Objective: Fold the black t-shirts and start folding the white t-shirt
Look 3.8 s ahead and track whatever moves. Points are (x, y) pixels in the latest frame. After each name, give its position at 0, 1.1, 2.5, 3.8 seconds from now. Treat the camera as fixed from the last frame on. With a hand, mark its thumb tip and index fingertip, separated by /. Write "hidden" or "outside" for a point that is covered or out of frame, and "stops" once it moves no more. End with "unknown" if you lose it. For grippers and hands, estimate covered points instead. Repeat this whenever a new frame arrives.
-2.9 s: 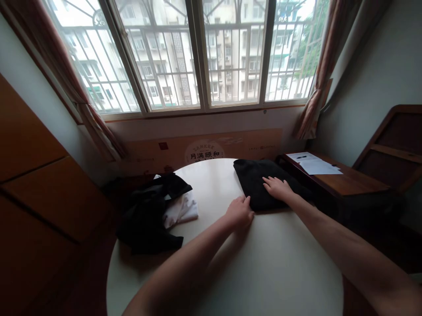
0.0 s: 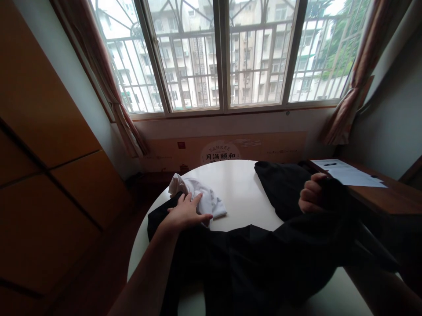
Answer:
black Nike t-shirt: hidden (272, 240) hidden (270, 276)
white t-shirt: (198, 195) (189, 193) stops
left hand: (210, 218)/(201, 194) (189, 208)/(189, 200) (224, 243)/(229, 248) (220, 210)/(217, 212)

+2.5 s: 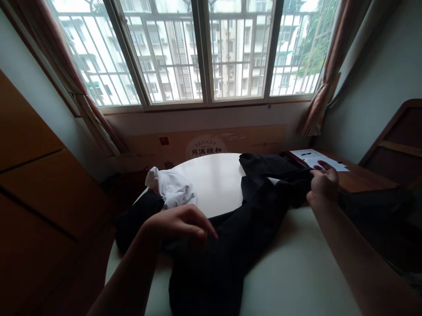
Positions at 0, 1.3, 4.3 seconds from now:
left hand: (207, 236)/(213, 241) (205, 205)/(203, 207) (222, 205)/(222, 201)

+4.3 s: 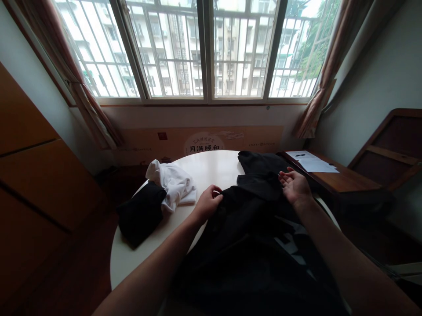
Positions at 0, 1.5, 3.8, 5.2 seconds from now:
black Nike t-shirt: (254, 250) (249, 253) (243, 226) (244, 224)
left hand: (221, 196)/(222, 193) (234, 200)/(226, 187) (210, 143)/(209, 146) (195, 188)/(196, 191)
right hand: (286, 174)/(287, 169) (237, 203)/(235, 198) (272, 122)/(279, 124) (277, 161)/(278, 163)

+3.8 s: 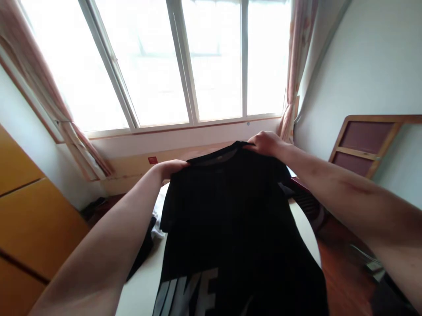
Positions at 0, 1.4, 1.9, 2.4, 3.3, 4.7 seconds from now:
black Nike t-shirt: (231, 241) (236, 239) (231, 237) (232, 237) (235, 235) (230, 232)
left hand: (196, 170)/(195, 172) (188, 211)/(189, 214) (161, 193)/(163, 191) (171, 183)/(168, 185) (203, 204)/(199, 197) (192, 170)/(192, 172)
right hand: (243, 148)/(251, 147) (259, 175)/(261, 176) (264, 177)/(267, 178) (272, 175)/(272, 168) (251, 172)/(250, 168) (247, 165)/(249, 167)

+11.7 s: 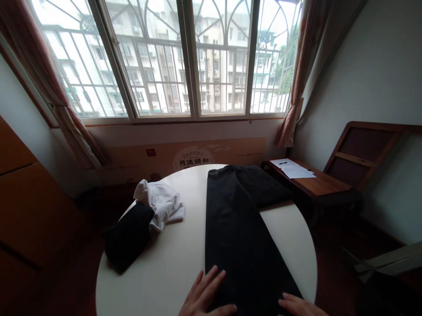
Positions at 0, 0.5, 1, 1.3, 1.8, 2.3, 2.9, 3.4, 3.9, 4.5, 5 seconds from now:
black Nike t-shirt: hidden hidden (225, 265) (221, 246) (219, 239) (219, 232) (217, 233) (219, 238) (220, 237) (226, 223) (261, 178)

